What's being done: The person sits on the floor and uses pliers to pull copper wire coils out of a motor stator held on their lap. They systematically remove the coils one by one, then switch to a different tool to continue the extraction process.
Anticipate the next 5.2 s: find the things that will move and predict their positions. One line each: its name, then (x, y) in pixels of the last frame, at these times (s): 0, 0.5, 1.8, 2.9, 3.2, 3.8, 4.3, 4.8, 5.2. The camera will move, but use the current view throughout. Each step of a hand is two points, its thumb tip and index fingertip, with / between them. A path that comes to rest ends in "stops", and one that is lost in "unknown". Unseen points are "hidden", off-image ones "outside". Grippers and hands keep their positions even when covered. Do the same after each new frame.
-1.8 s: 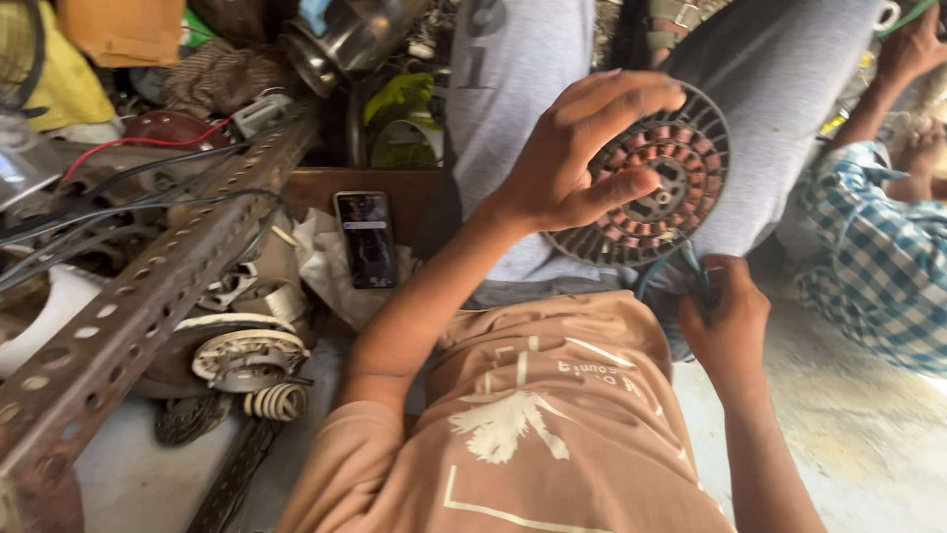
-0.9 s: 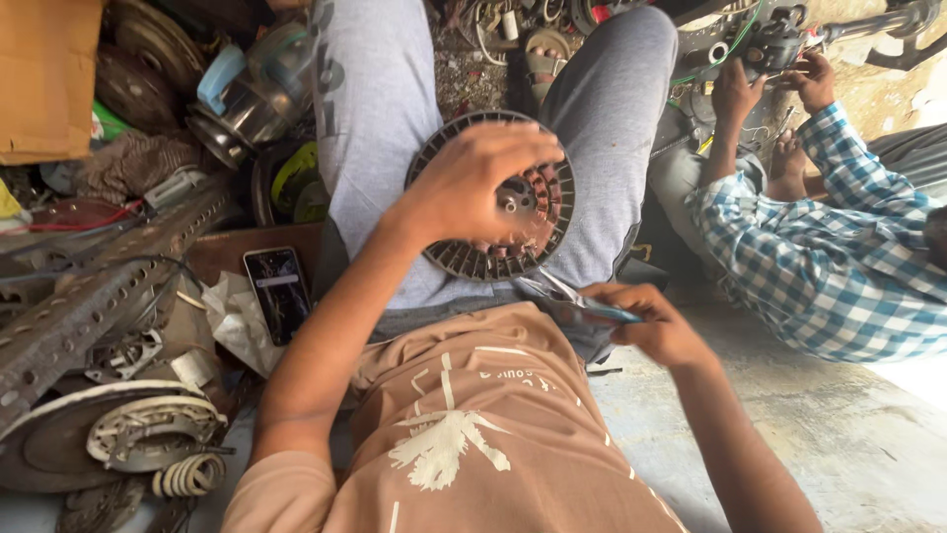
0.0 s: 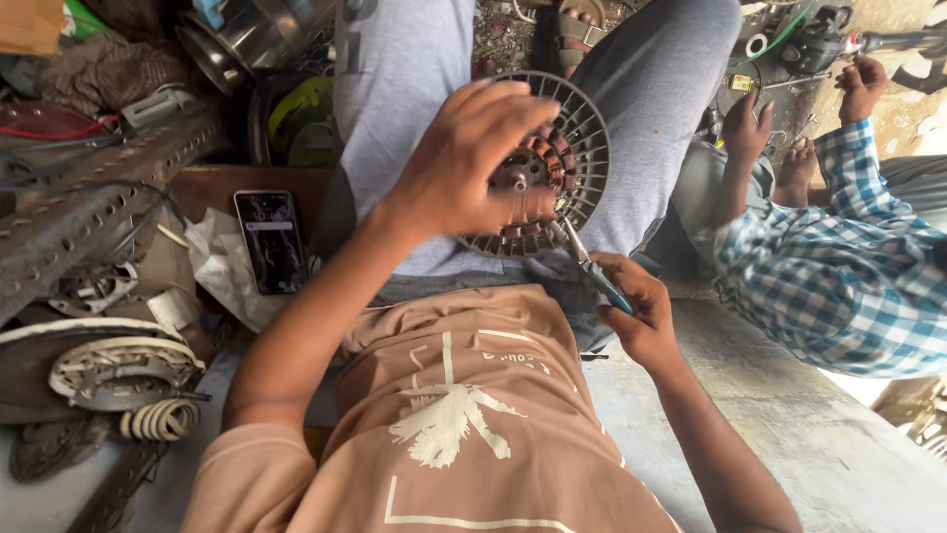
copper-wound motor stator on round black grille: (525, 170) (513, 162) (556, 174) (550, 166) (563, 176) (547, 185) (542, 174) stops
blue-handled needle-nose pliers: (587, 265) (579, 253) (591, 231) (582, 248) (612, 255) outside outside (683, 78) (566, 282)
left hand: (556, 209)/(551, 106) (557, 134)/(559, 130) (589, 126)/(592, 122) (581, 133)/(580, 135) (574, 163)/(582, 135) (543, 189)/(544, 132) (537, 167)/(538, 124) (525, 124)/(542, 99) (555, 165)/(584, 133)
right hand: (605, 316)/(596, 296) (588, 286)/(581, 263) (616, 247)/(624, 234) (575, 290)/(570, 261) (590, 320)/(601, 289) outside outside (669, 184)/(654, 148) (579, 345)/(553, 300)

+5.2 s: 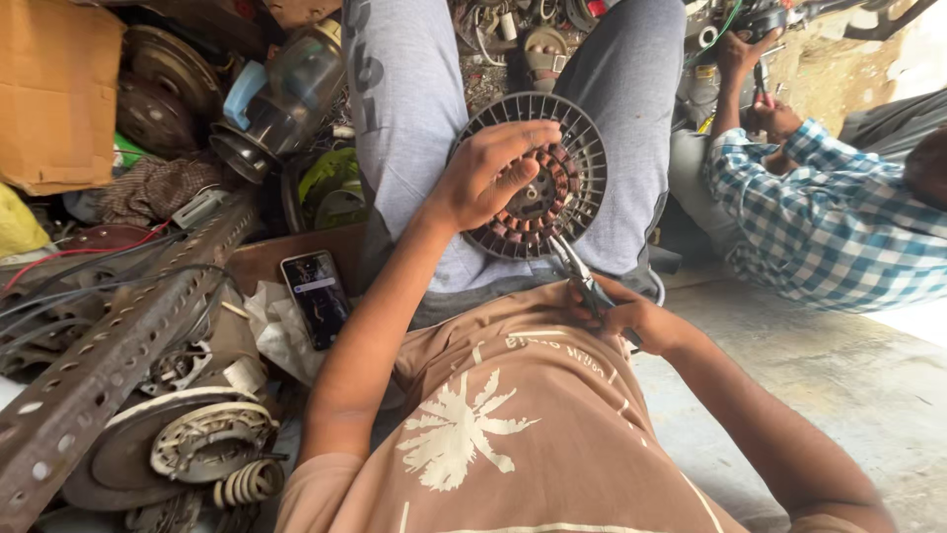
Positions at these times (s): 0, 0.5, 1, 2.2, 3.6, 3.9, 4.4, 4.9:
blue-handled needle-nose pliers: (582, 277) (576, 271) (562, 262) (565, 238) (598, 205) (574, 265) (557, 259) (553, 253)
left hand: (537, 167)/(555, 138) (536, 164)/(552, 138) (538, 155)/(547, 134) (526, 156)/(536, 136) (525, 144)/(531, 122) stops
right hand: (611, 330)/(575, 297) (606, 325)/(568, 292) (571, 304)/(559, 257) (590, 267)/(591, 239) (628, 271)/(594, 238) (602, 323)/(576, 293) (564, 306)/(550, 264) (553, 294)/(555, 267)

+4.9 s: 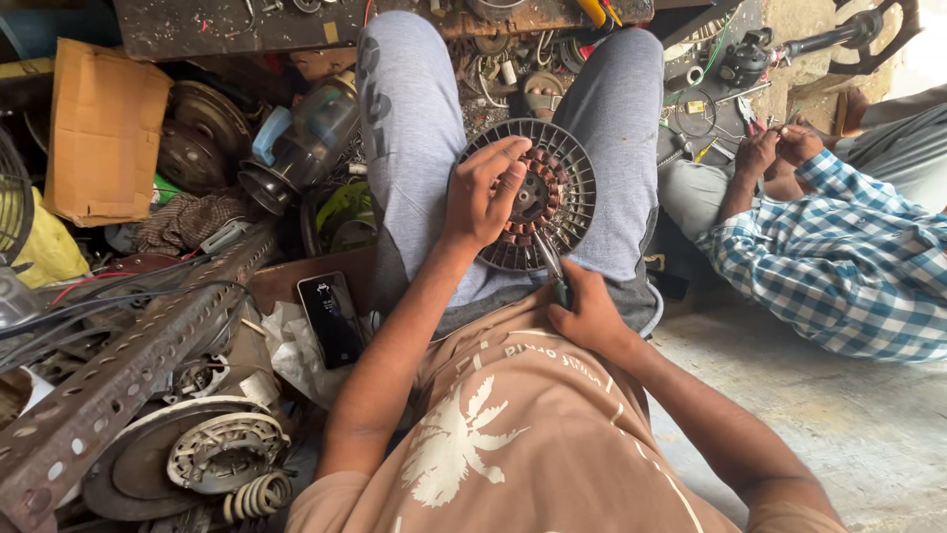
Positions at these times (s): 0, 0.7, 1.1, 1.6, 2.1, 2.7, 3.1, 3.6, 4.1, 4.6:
blue-handled needle-nose pliers: (555, 268) (564, 254) (565, 256) (610, 238) (533, 0) (586, 235) (579, 272) (578, 270) stops
left hand: (519, 160)/(526, 140) (516, 163)/(523, 140) (516, 164)/(521, 141) (513, 162)/(518, 139) (514, 171)/(516, 147) (504, 255)/(512, 135) (531, 251)/(505, 144) stops
right hand: (556, 307)/(557, 281) (569, 283)/(579, 254) (564, 306)/(558, 281) (614, 300)/(615, 276) (540, 45)/(535, 30) (616, 288)/(584, 257) (605, 324)/(580, 297) (605, 318)/(580, 294) (603, 313)/(581, 293) (591, 305)/(581, 286)

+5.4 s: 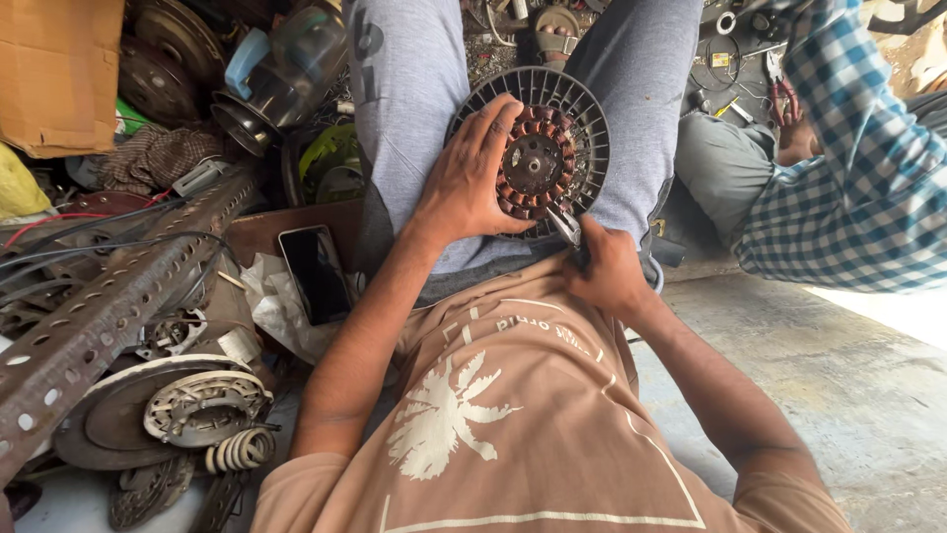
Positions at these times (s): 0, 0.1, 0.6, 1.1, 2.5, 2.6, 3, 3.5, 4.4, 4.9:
copper-wound motor stator on round black grille: (533, 157) (529, 159) (523, 163) (521, 166) (509, 163) (516, 160) (515, 156) stops
blue-handled needle-nose pliers: (571, 234) (572, 234) (563, 246) (582, 220) (570, 257) (569, 256) (571, 246) (571, 245) (572, 246) (558, 239)
left hand: (529, 225)/(513, 100) (527, 225)/(512, 103) (524, 230)/(508, 106) (531, 223)/(504, 106) (505, 230)/(518, 98) (512, 226)/(518, 97) stops
right hand: (569, 263)/(583, 238) (571, 262)/(580, 242) (556, 298)/(558, 260) (606, 247)/(612, 219) (606, 325)/(576, 295) (598, 323)/(568, 289) (602, 313)/(578, 285) (605, 309)/(581, 283) (598, 297)/(571, 268) (560, 289)/(555, 266)

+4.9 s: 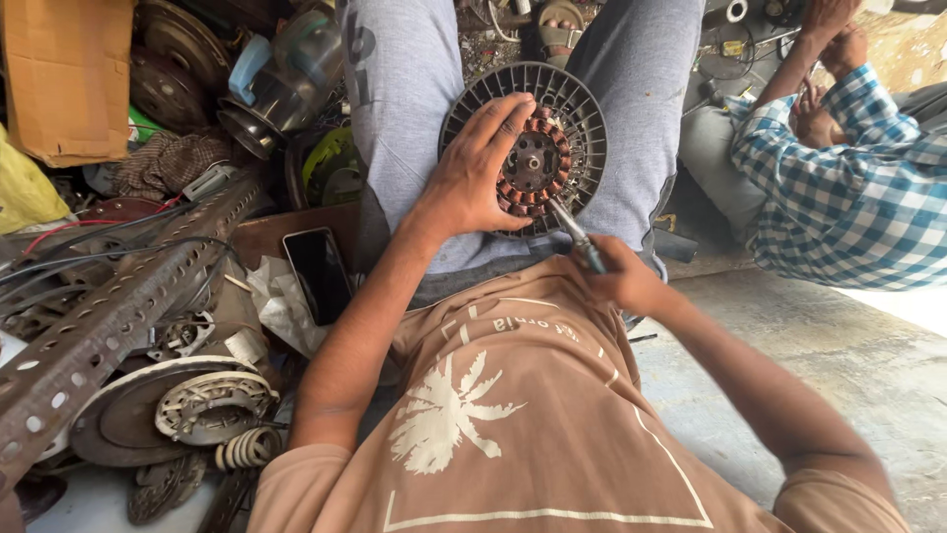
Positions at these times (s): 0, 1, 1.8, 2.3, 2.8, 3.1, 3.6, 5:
copper-wound motor stator on round black grille: (528, 154) (530, 162) (530, 160) (524, 173) (524, 164) (530, 163) (528, 159) (530, 167)
blue-handled needle-nose pliers: (579, 237) (581, 221) (594, 175) (581, 2) (587, 253) (589, 249) (587, 234) (599, 215)
left hand: (530, 223)/(529, 97) (544, 221)/(525, 101) (545, 224)/(525, 106) (540, 235)/(524, 117) (532, 225)/(539, 101) (533, 231)/(530, 99) (532, 221)/(527, 96) (540, 220)/(511, 96)
right hand: (580, 288)/(575, 265) (589, 258)/(602, 231) (612, 232)/(598, 208) (600, 49)/(557, 32) (620, 315)/(588, 289) (614, 308)/(588, 284) (611, 282)/(584, 255) (605, 243)/(620, 225)

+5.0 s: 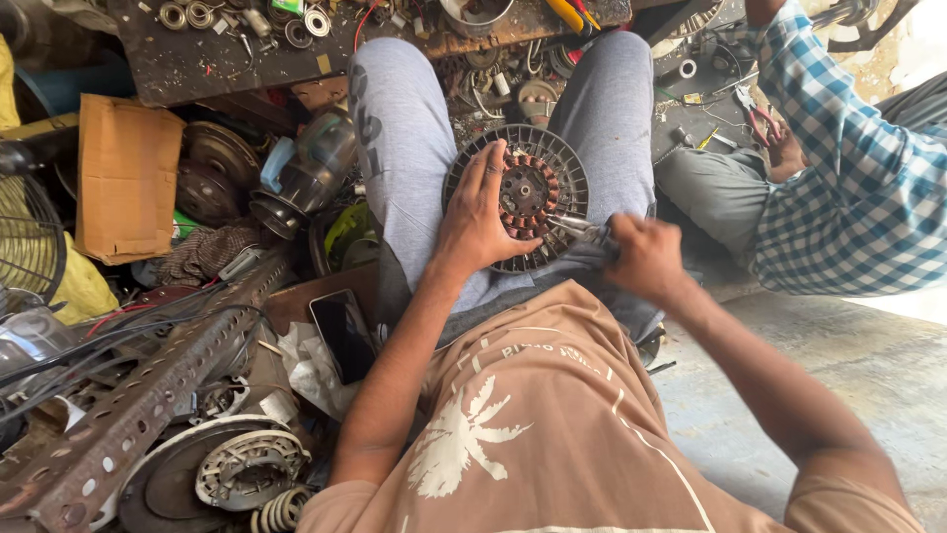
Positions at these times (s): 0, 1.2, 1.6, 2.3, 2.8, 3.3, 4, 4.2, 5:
blue-handled needle-nose pliers: (592, 232) (547, 110) (540, 72) (577, 262) (577, 256) (568, 250) (564, 237) (561, 237) (572, 111)
left hand: (537, 242)/(493, 139) (537, 244)/(499, 144) (541, 247)/(502, 143) (522, 236)/(518, 118) (523, 237)/(515, 120) (524, 232)/(512, 120) (529, 233)/(509, 125) (527, 228)/(508, 120) (539, 234)/(508, 128)
right hand: (602, 257)/(613, 239) (571, 166)/(543, 151) (571, 126)/(543, 122) (611, 312)/(589, 293) (616, 302)/(595, 287) (579, 287)/(570, 274) (573, 273)/(586, 251) (569, 286)/(564, 273) (581, 182)/(595, 179)

